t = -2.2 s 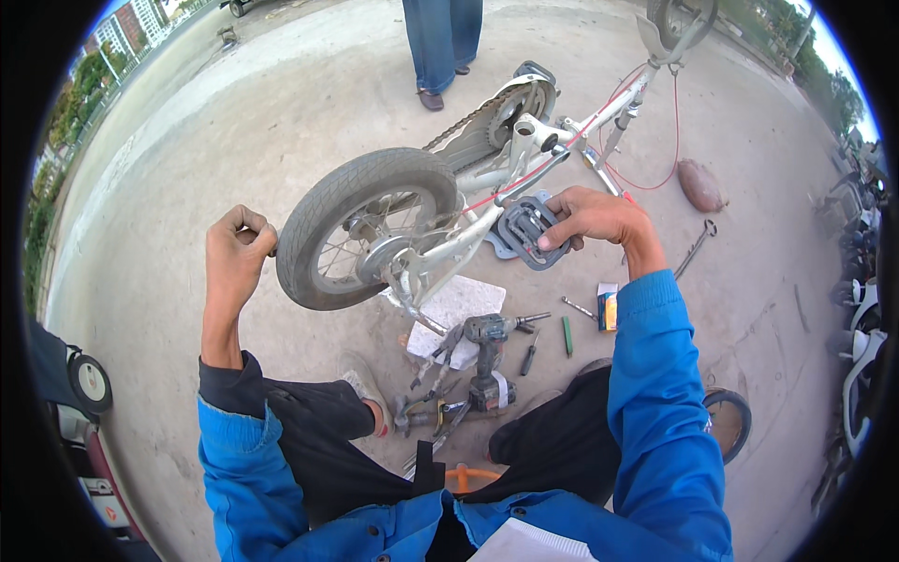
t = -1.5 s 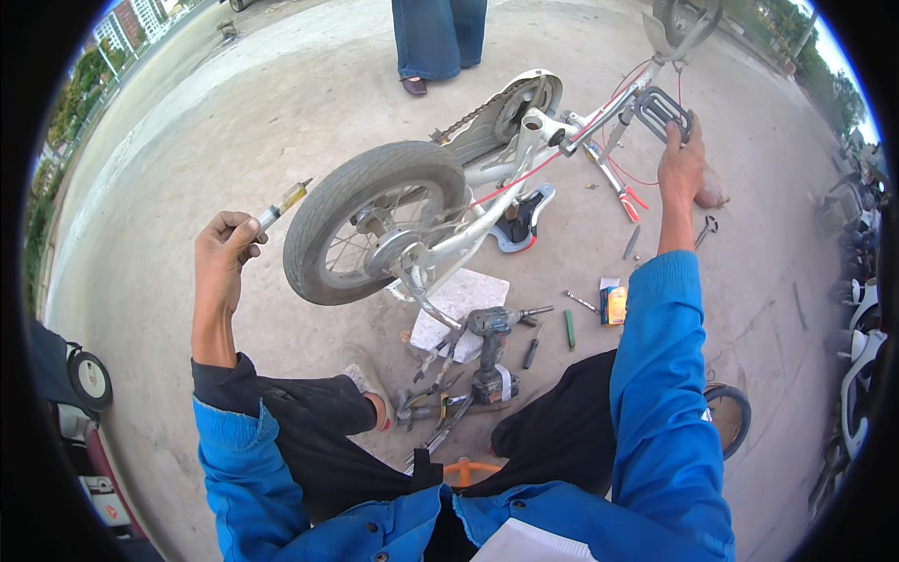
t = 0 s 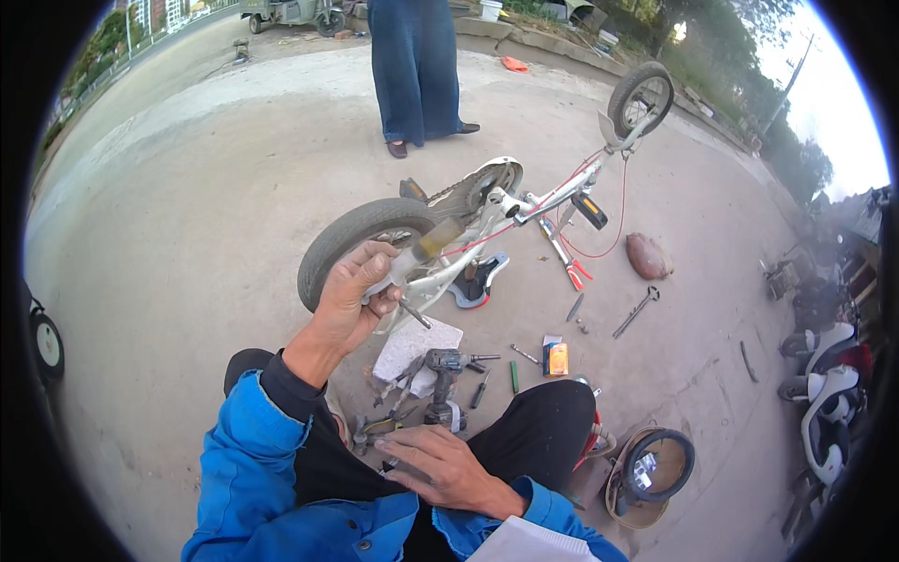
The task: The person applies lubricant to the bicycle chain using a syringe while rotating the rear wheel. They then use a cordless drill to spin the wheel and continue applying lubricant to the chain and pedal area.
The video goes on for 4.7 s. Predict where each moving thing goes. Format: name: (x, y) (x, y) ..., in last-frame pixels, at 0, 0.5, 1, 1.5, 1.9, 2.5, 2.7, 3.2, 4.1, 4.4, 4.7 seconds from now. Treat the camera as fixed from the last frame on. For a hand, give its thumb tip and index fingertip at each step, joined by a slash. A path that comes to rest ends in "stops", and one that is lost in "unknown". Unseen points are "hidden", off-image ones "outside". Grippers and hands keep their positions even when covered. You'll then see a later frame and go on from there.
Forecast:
small white bicycle: (492, 225) (492, 225) (492, 225) (484, 240) (465, 239) (468, 234) (473, 220) (468, 220) (462, 234) (474, 242) (465, 246)
oil syringe: (419, 253) (477, 312) (517, 330) (672, 348) (634, 458) (617, 463) (602, 493) (609, 512) (657, 457) (714, 380) (446, 357)
left hand: (377, 256)/(390, 254) (422, 330)/(436, 320) (475, 355)/(474, 339) (354, 245)/(336, 202) (325, 241)/(308, 220) (318, 234)/(300, 215) (310, 227)/(295, 210) (305, 225)/(289, 206) (314, 243)/(294, 220) (342, 243)/(317, 220) (348, 252)/(325, 220)
right hand: (393, 479)/(382, 444) (461, 417)/(477, 376) (479, 366)/(473, 331) (646, 361)/(646, 341) (628, 453)/(634, 446) (603, 464)/(611, 460) (588, 496)/(598, 495) (600, 511)/(607, 510) (655, 449)/(660, 444) (701, 387)/(708, 368) (435, 375)/(436, 371)

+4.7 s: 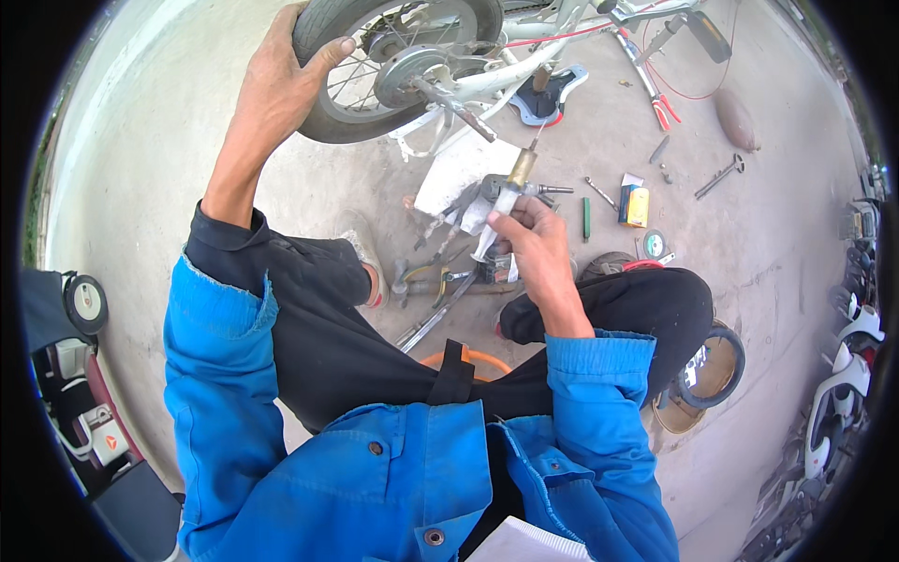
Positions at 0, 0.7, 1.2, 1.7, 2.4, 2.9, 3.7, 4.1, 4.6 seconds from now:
small white bicycle: (541, 42) (505, 16) (552, 7) outside (580, 5) outside (570, 1) (577, 16) (575, 11)
oil syringe: (511, 190) (468, 191) stops
left hand: (354, 44)/(320, 13) (354, 62)/(317, 18) (364, 44)/(337, 23) (361, 53)/(327, 32) (345, 69)/(296, 41) (330, 76)/(285, 50) (464, 213)/(466, 120) (478, 189)/(479, 148) (484, 207)/(485, 156)
right hand: (494, 216)/(496, 209) (446, 195)/(459, 215) (521, 137)/(526, 159) (647, 64)/(649, 71) (646, 91)/(658, 80) (727, 33)/(742, 27) (569, 118)/(591, 118) (695, 60)/(710, 59) (605, 113)/(620, 110)

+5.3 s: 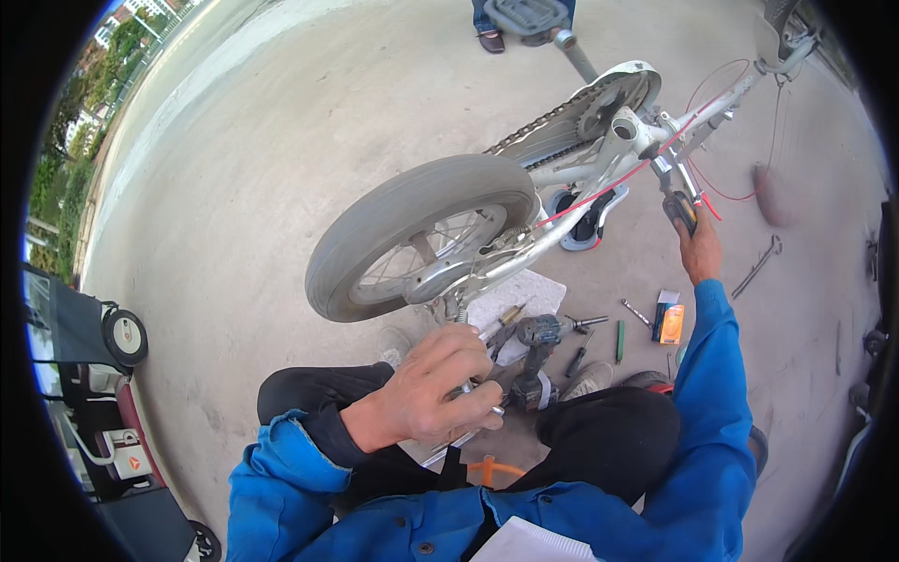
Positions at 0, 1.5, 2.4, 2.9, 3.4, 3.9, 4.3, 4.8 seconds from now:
small white bicycle: (615, 162) (612, 168) (608, 164) (611, 164) (628, 162) (624, 169) (648, 180) (537, 265)
left hand: (502, 427)/(493, 393) (489, 426)/(479, 397) (487, 431)/(482, 402) (489, 422)/(483, 396) (492, 417)/(480, 390) (489, 400)/(474, 377) (492, 385)/(476, 364) (485, 467)/(492, 471)
right hand: (680, 215)/(695, 210) (593, 309)/(609, 280) (633, 267)/(643, 252) (672, 237)/(683, 222) (754, 191)/(773, 173) (601, 291)/(590, 279) (663, 255)/(711, 218) (767, 260)/(759, 252)

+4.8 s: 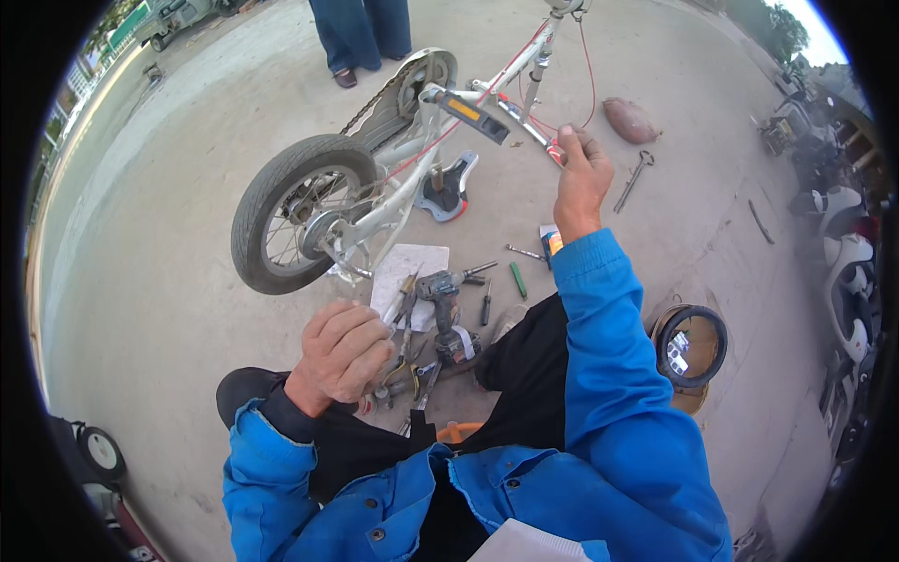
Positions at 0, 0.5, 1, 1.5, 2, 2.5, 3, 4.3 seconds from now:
cordless impact drill: (445, 309) (445, 309) (444, 308) (493, 296) (494, 350) (553, 234) (509, 140) outside
long dark socket: (476, 280) (476, 280) (476, 280) (476, 280) (476, 280) (476, 280) hidden outside
slim metal socket bit: (482, 267) (482, 267) (482, 267) (475, 296) (483, 303) hidden hidden hidden
left hand: (393, 351)/(392, 341) (382, 401)/(376, 397) (458, 324)/(446, 321) (486, 323)/(476, 310) (487, 303)/(482, 286) (478, 315)/(472, 308) (470, 322)/(467, 316) outside
right hand: (564, 127)/(563, 129) (568, 125)/(571, 112) (527, 260)/(535, 233) (475, 297)/(491, 292) (488, 337)/(492, 335) (540, 209)/(537, 209) (487, 204)/(487, 206) (701, 86)/(676, 93)

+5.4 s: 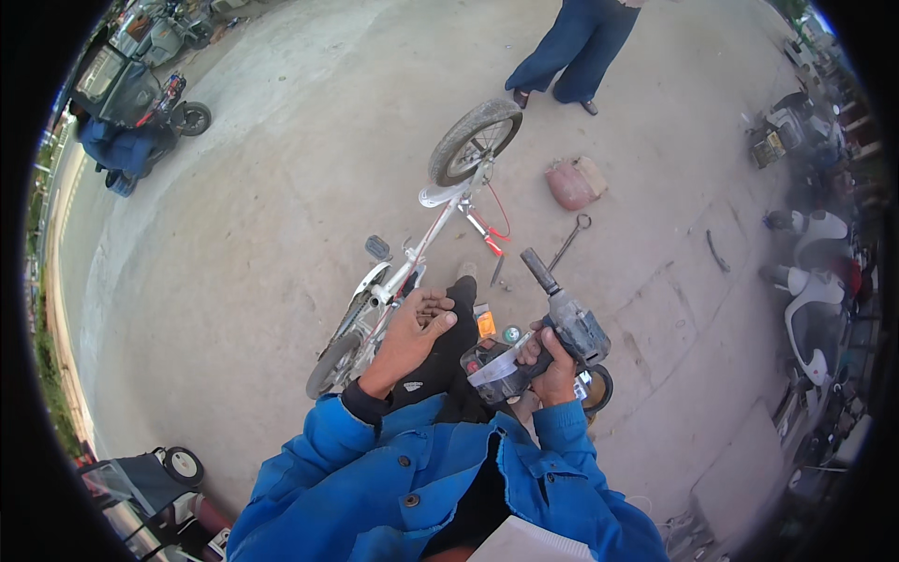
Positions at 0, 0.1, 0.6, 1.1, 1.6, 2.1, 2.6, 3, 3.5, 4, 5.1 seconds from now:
small white bicycle: (407, 267) (407, 267) (461, 173) (444, 191) (463, 168) (457, 169) (451, 180) (450, 181) (449, 181) (444, 176) (386, 179)
cordless impact drill: (555, 348) (549, 316) (511, 243) (508, 244) (509, 240) (505, 238) (502, 236) (498, 231) (491, 233) (486, 235) (540, 235)
long dark socket: (538, 270) (536, 240) (499, 186) (494, 186) (494, 184) (489, 185) (485, 184) (480, 179) (474, 183) (468, 185) (515, 190)
left hand: (453, 315)/(444, 295) (442, 282)/(427, 260) (459, 168)/(445, 146) (434, 200)/(416, 157) (455, 178)/(440, 158) (447, 178)/(434, 156) (440, 169)/(424, 154) (437, 163)/(419, 152) (434, 159)/(417, 148) (434, 164)/(417, 151) (444, 146)/(427, 123)
right hand: (546, 329)/(533, 327) (548, 296)/(533, 298) (513, 230)/(499, 236) (512, 231)/(496, 237) (510, 227)/(496, 234) (498, 228)/(498, 240) (497, 227)/(487, 229) (497, 219)/(482, 220) (479, 227)/(478, 230) (475, 229)/(475, 233) (531, 238)/(530, 230)

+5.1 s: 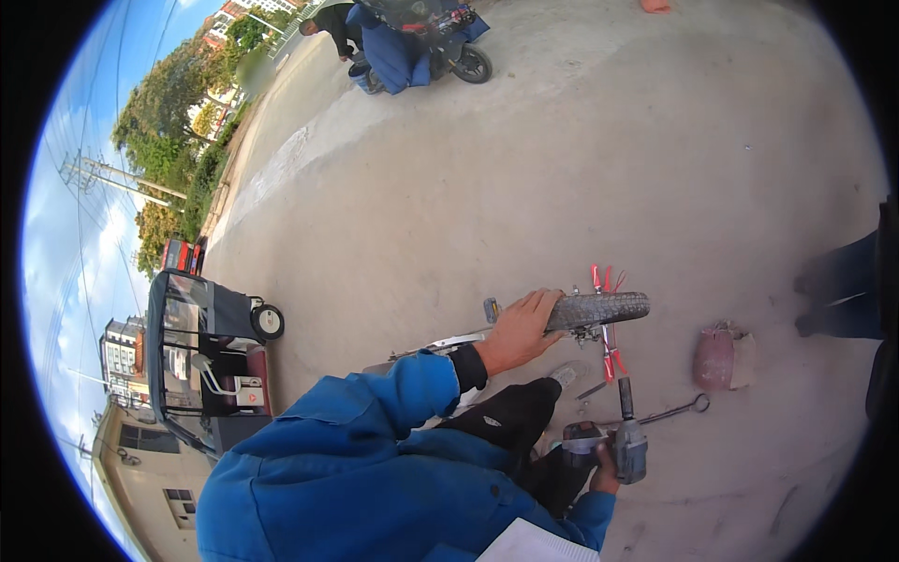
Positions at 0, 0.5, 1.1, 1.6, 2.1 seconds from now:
small white bicycle: (471, 341) (546, 345) (479, 355) (321, 459) outside
cordless impact drill: (612, 450) (697, 551) (736, 528) (690, 550) outside
long dark socket: (625, 398) (745, 501) (781, 438) (580, 473) outside
left hand: (562, 332)/(560, 294) (543, 325)/(537, 291) (476, 343)/(460, 326) (362, 527)/(365, 492) outside
right hand: (599, 449)/(613, 435) (696, 543)/(707, 532) (734, 517)/(745, 498) outside/(661, 524) outside

